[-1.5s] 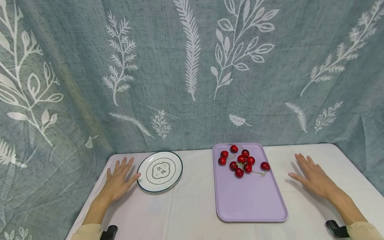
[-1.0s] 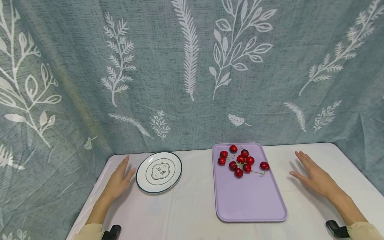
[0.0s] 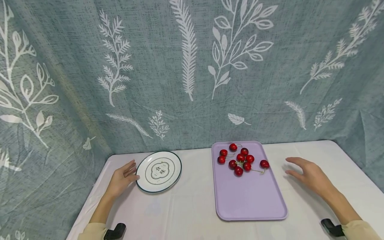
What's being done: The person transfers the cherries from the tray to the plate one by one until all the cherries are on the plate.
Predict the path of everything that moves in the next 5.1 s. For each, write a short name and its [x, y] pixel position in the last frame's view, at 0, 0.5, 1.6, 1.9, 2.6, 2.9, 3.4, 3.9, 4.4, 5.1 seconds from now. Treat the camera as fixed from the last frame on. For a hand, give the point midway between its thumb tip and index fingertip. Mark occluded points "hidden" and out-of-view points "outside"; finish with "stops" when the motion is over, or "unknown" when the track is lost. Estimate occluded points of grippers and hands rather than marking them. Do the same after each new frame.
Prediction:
red cherry: [265, 164] [265, 164] [265, 164] [265, 164] [264, 162] [266, 166] [262, 162] [254, 162] [241, 163] [230, 160]
right hand: [275, 164] [267, 164] [253, 173] [252, 172] [256, 164] [259, 160] [260, 153] [252, 153] [238, 152] [223, 148]

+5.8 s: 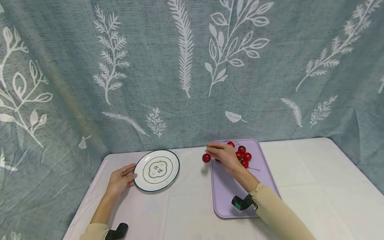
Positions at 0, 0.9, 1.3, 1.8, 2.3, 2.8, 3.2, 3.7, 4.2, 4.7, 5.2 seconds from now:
red cherry: [206, 158] [182, 162] [171, 169] [163, 172] [159, 167] [150, 173] [146, 176] stops
right hand: [200, 145] [178, 150] [168, 155] [161, 160] [157, 156] [150, 161] [148, 165] [151, 163] [158, 158] [166, 160] [181, 158]

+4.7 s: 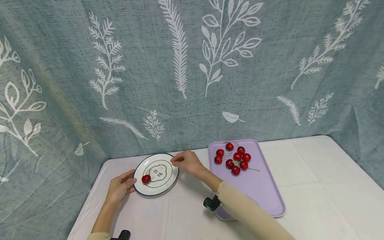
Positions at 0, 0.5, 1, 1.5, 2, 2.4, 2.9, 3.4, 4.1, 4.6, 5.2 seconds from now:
right hand: [165, 161] [181, 159] [198, 156] [224, 150] [239, 154] [246, 166] [247, 169] [247, 169] [247, 170] [245, 168] [244, 163]

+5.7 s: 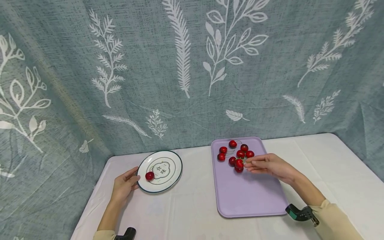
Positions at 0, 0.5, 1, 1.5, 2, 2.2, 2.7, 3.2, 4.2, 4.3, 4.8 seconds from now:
red cherry: [239, 163] [234, 164] [225, 162] [217, 159] [207, 160] [201, 160] [187, 159] [181, 156] [155, 160] [154, 161] [149, 166]
right hand: [240, 161] [234, 161] [225, 159] [216, 157] [206, 158] [201, 158] [187, 156] [180, 154] [155, 160] [154, 161] [150, 167]

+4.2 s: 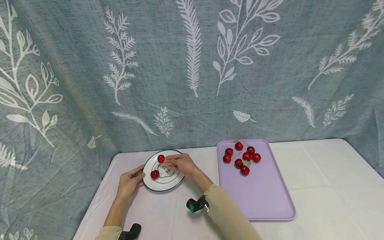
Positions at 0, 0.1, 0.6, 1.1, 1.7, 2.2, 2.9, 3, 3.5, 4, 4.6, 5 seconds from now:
red cherry: [161, 159] [160, 159] [155, 164] [156, 163] [159, 162] stops
red cherry: [245, 170] [245, 170] [245, 170] [245, 170] [245, 170] [245, 170] [245, 170] [245, 170] [245, 170] [245, 170] [246, 169] [252, 173]
right hand: [161, 158] [160, 159] [156, 165] [157, 164] [161, 161] [180, 152] [208, 141] [210, 141] [229, 144] [243, 158] [241, 164] [241, 167]

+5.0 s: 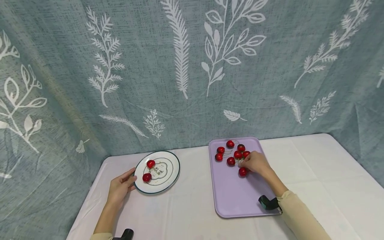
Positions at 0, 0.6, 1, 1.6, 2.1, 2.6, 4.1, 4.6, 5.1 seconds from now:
red cherry: [243, 172] [249, 177] [245, 177] [235, 169] [224, 167] [204, 169] [165, 187] [158, 186] [152, 186]
right hand: [233, 166] [234, 167] [232, 165] [228, 159] [219, 156] [201, 157] [162, 174] [155, 173] [152, 175]

